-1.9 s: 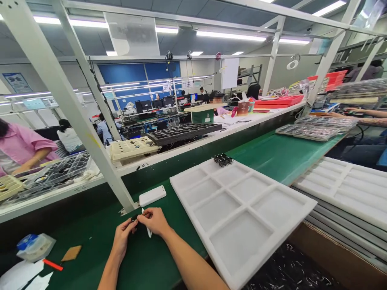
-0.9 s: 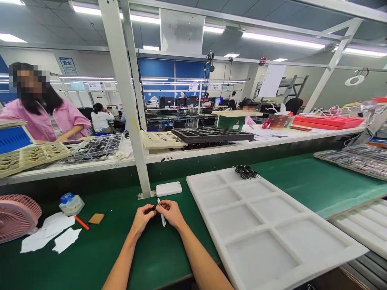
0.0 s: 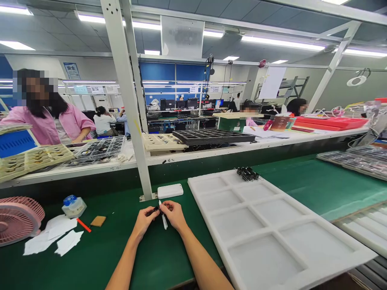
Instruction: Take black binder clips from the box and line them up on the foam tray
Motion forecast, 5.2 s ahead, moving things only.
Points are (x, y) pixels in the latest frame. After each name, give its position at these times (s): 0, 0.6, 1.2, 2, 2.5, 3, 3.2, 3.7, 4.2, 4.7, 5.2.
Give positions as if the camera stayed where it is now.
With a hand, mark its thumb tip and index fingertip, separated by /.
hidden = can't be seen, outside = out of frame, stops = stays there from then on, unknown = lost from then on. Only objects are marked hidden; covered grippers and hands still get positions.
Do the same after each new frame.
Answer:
black binder clip: (157, 209) (159, 208) (158, 206) (159, 207) (160, 208) (161, 207) (160, 207) (160, 207) (159, 207) (157, 206) (164, 203)
left hand: (161, 210)/(159, 214) (159, 207)/(159, 208) (158, 207)/(158, 206) (158, 208)/(158, 208) (159, 209)/(159, 211) (159, 209)/(159, 210) (159, 209)/(159, 211) (158, 209)/(158, 211) (158, 209)/(158, 210) (156, 207)/(156, 208) (140, 218)/(143, 223)
right hand: (161, 206)/(160, 208) (162, 203)/(162, 205) (162, 203)/(163, 201) (163, 202)/(162, 202) (164, 200)/(163, 203) (164, 199)/(163, 203) (164, 200)/(163, 203) (164, 200)/(163, 202) (162, 203)/(162, 203) (161, 206)/(162, 209) (169, 199)/(167, 207)

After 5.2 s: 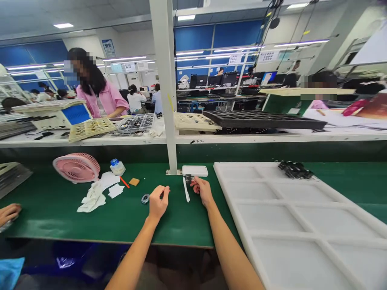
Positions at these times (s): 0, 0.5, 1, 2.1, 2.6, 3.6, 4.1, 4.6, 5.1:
black binder clip: (189, 179) (188, 182) (186, 181) (183, 184) (174, 184) (177, 183) (177, 185) (173, 185) hidden
black binder clip: hidden hidden hidden hidden hidden hidden outside (197, 171) (187, 185)
small gray oval watch casing: (145, 198) (151, 196) (174, 181) (177, 182) (173, 177) (179, 177) (179, 178) (174, 179) (181, 183)
left hand: (167, 187)/(169, 191) (157, 195)/(153, 190) (180, 185)/(176, 177) (180, 184)/(178, 179) (172, 176)/(171, 174) (179, 176)/(179, 173) (182, 178)/(180, 175) (177, 179)/(177, 176) (183, 185)/(184, 182)
right hand: (194, 176)/(191, 183) (194, 177)/(192, 185) (192, 178)/(190, 185) (187, 179)/(187, 186) outside outside outside (203, 173)/(199, 179) (191, 179)/(190, 187)

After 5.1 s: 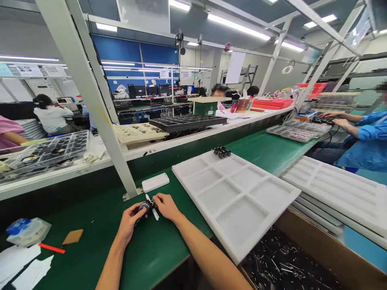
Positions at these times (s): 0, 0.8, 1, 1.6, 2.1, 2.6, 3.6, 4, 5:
black binder clip: hidden hidden hidden hidden (145, 216) (220, 163) hidden hidden hidden
black binder clip: (151, 205) (152, 202) (152, 204) (150, 207) (157, 212) (222, 159) hidden hidden hidden
small gray oval watch casing: (144, 208) (141, 209) (142, 209) (142, 213) (152, 213) (219, 158) hidden hidden hidden
white stylus pen: (153, 209) (153, 209) (153, 209) (153, 209) (153, 209) (153, 209) (153, 209) (153, 209) (160, 200)
left hand: (147, 209)/(147, 204) (145, 208)/(145, 203) (145, 208)/(144, 201) (147, 211)/(148, 203) (139, 203)/(143, 196) (140, 201)/(143, 197) (139, 199)/(142, 196) (132, 205)/(136, 206) (136, 215)/(140, 213)
right hand: (153, 197)/(155, 206) (155, 196)/(157, 203) (156, 195)/(159, 205) (154, 199)/(156, 208) (161, 205)/(160, 206) (222, 164)/(222, 166) (210, 158)/(211, 153) (149, 211)/(153, 211) (155, 208)/(160, 206)

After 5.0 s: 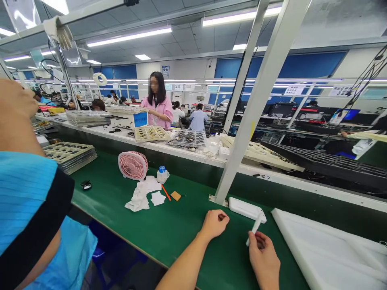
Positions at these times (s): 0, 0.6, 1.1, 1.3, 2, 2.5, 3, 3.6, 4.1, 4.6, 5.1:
white stylus pen: (255, 229) (257, 205) (250, 225) (247, 223) (248, 214) (268, 224) (257, 214) (251, 214) (249, 211) (254, 213) (257, 215)
left hand: (227, 219)/(230, 220) (227, 213)/(228, 215) (234, 210)/(231, 213) (241, 214)/(233, 213) (239, 221)/(237, 224) (233, 220)/(235, 222) (234, 219)/(234, 222) (240, 218)/(235, 219) stops
right hand: (250, 231)/(252, 234) (245, 211)/(244, 212) (242, 216)/(240, 218) (244, 219)/(243, 219) (249, 220)/(245, 219) (257, 216)/(249, 217) (250, 216)/(247, 224) (249, 216)/(246, 220) (250, 217)/(247, 220) (253, 216)/(250, 220) (255, 216)/(253, 222)

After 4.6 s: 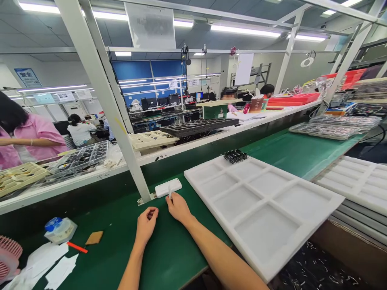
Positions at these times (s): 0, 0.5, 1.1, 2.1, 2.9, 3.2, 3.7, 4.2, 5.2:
white stylus pen: (170, 193) (171, 193) (174, 192) (171, 193) (172, 192) (169, 197) (168, 200) (167, 200) (169, 197)
right hand: (168, 197)/(168, 202) (168, 196)/(169, 202) (169, 195)/(169, 198) (169, 199)/(168, 202) (169, 197)/(168, 200) (164, 199)/(165, 205) (160, 203)/(161, 206) (161, 201)/(162, 205) (165, 202)/(165, 206)

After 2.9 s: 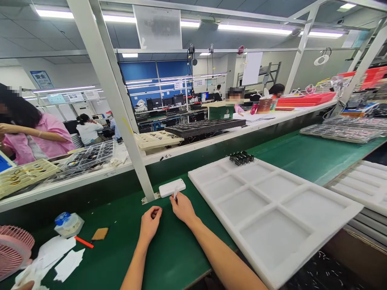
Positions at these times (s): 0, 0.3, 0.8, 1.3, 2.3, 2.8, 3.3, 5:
small gray oval watch casing: hidden hidden hidden hidden (116, 270) (116, 270) (115, 271) (155, 251)
white stylus pen: (175, 193) (173, 197) (171, 200) (170, 200) (173, 197) (175, 203) (178, 209) (178, 206)
left hand: (162, 208)/(163, 210) (164, 210)/(164, 209) (165, 211)/(166, 211) (165, 210)/(165, 211) (162, 210)/(164, 212) (161, 229)/(164, 229) (114, 273)/(112, 264) (161, 254)/(152, 238)
right hand: (172, 197)/(172, 200) (168, 198)/(168, 204) (164, 202)/(165, 206) (165, 201)/(165, 205) (169, 202)/(169, 206) (174, 201)/(171, 201) (181, 211)/(180, 199) outside

